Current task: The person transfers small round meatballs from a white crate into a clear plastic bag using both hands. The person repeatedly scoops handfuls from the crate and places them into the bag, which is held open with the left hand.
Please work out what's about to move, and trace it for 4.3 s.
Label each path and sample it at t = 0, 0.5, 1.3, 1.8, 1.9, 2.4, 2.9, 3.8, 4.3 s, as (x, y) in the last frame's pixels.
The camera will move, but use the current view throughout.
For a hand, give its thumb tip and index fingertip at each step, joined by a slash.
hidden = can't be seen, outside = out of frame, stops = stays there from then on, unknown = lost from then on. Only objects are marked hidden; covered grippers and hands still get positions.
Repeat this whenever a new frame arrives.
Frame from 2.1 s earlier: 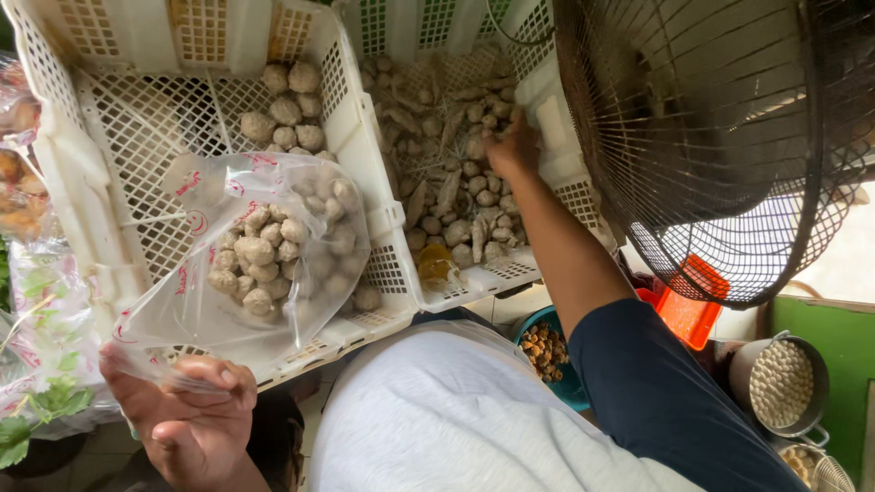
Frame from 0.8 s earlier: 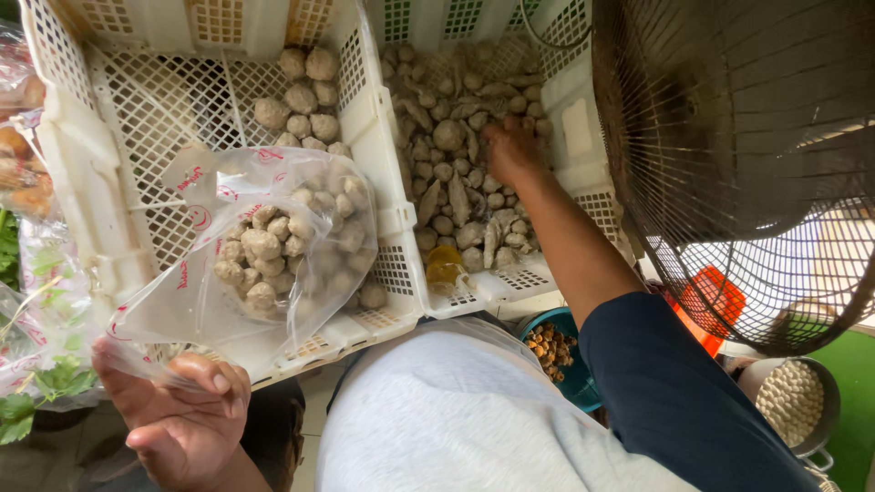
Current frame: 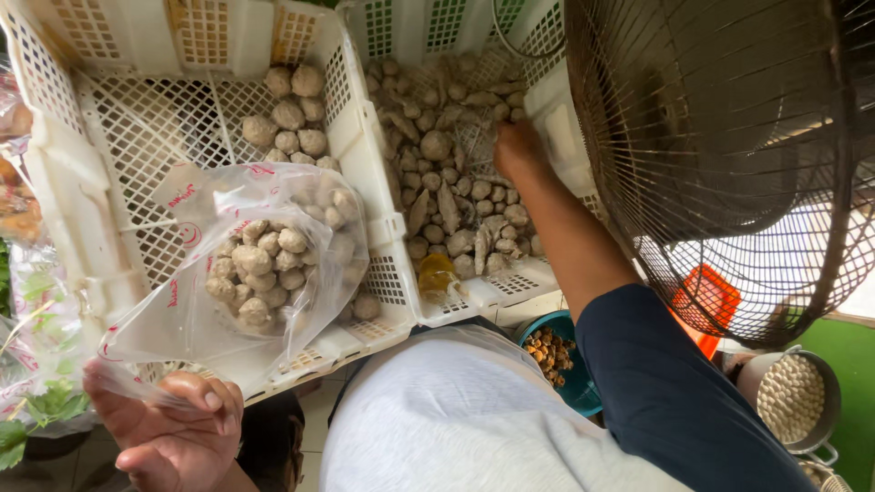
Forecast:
clear plastic bag with red print: (246, 273) (241, 278) (236, 278) (230, 304) (235, 298) (249, 275) (254, 273) (244, 268) (239, 274)
handful of small round meatballs: (509, 134) (505, 147) (496, 122) (353, 254) (277, 313) hidden hidden hidden hidden
handful of small round meatballs: hidden hidden hidden hidden hidden hidden hidden (498, 135) (465, 161)
left hand: (111, 465)/(88, 371) (118, 461)/(103, 372) (125, 459)/(114, 367) (140, 463)/(131, 347) (138, 465)/(132, 345) (127, 459)/(121, 351) (158, 446)/(104, 381) (111, 463)/(106, 363) (104, 463)/(108, 374)
right hand: (508, 147)/(507, 130) (530, 125)/(507, 126) (485, 134)/(488, 107) (356, 218)/(327, 232) (252, 272)/(224, 282) (444, 93)/(453, 76) (446, 86)/(449, 82) (487, 133)/(489, 120) (514, 142)/(475, 131)

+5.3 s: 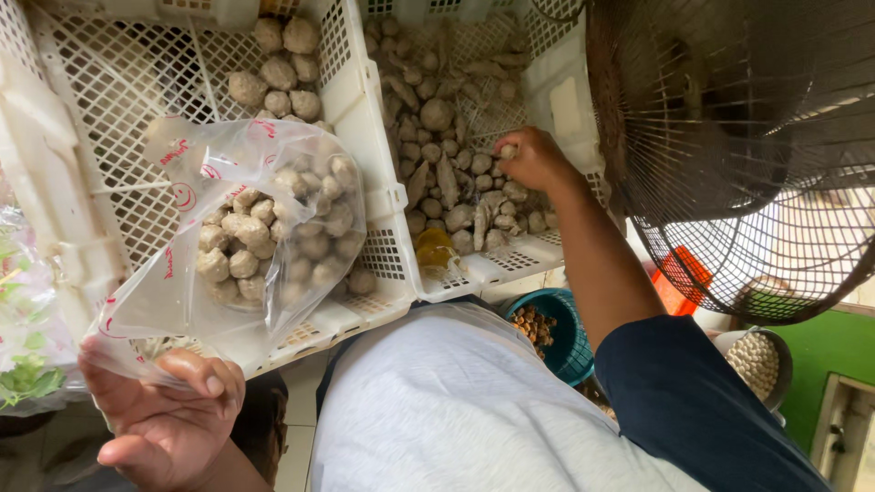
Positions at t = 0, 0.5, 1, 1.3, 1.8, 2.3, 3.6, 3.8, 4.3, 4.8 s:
clear plastic bag with red print: (239, 243) (229, 246) (221, 282) (189, 292) (199, 275) (241, 244) (235, 242) stops
handful of small round meatballs: (510, 152) (488, 156) (459, 162) (307, 275) (225, 246) hidden hidden hidden hidden hidden
left hand: (91, 460)/(87, 346) (77, 462)/(77, 353) (104, 458)/(107, 333) (87, 451)/(86, 327) outside/(63, 344) (44, 476)/(79, 346) (51, 474)/(84, 347) (40, 473)/(72, 348) (43, 475)/(76, 350) (40, 474)/(82, 357)
right hand: (502, 166)/(502, 151) (464, 163)/(456, 158) (469, 145)/(446, 133) (331, 221)/(262, 226) (227, 249)/(218, 223) (498, 96)/(498, 88) (448, 144)/(448, 133) (437, 145)/(431, 122) (425, 170)/(394, 140) (439, 104)/(422, 110)

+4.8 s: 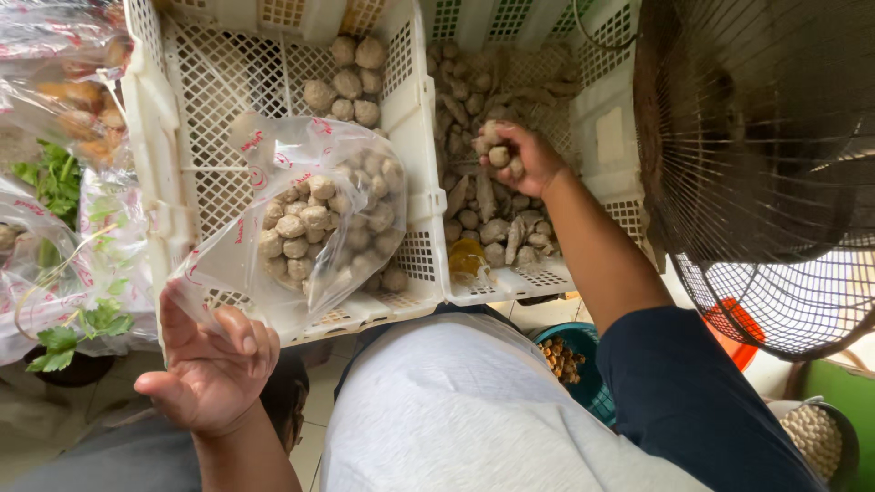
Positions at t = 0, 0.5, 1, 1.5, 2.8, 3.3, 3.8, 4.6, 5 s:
clear plastic bag with red print: (301, 223) (282, 241) (304, 240) (308, 228) (303, 227) stops
handful of small round meatballs: (496, 149) (415, 235) (324, 226) hidden hidden hidden hidden hidden hidden
left hand: (129, 393)/(174, 301) (142, 398)/(176, 287) (132, 398)/(188, 291) (138, 399)/(166, 306) (139, 400)/(162, 306) (124, 413)/(155, 315) (122, 413)/(172, 309) (130, 426)/(176, 317) (133, 424)/(172, 314)
right hand: (495, 121)/(478, 125) (448, 194)/(401, 188) (320, 238)/(319, 205) (499, 89)/(496, 81) (578, 133)/(575, 119) (500, 215)/(475, 206) (515, 146)/(514, 141) (512, 105)/(510, 101) (497, 161)/(482, 142)

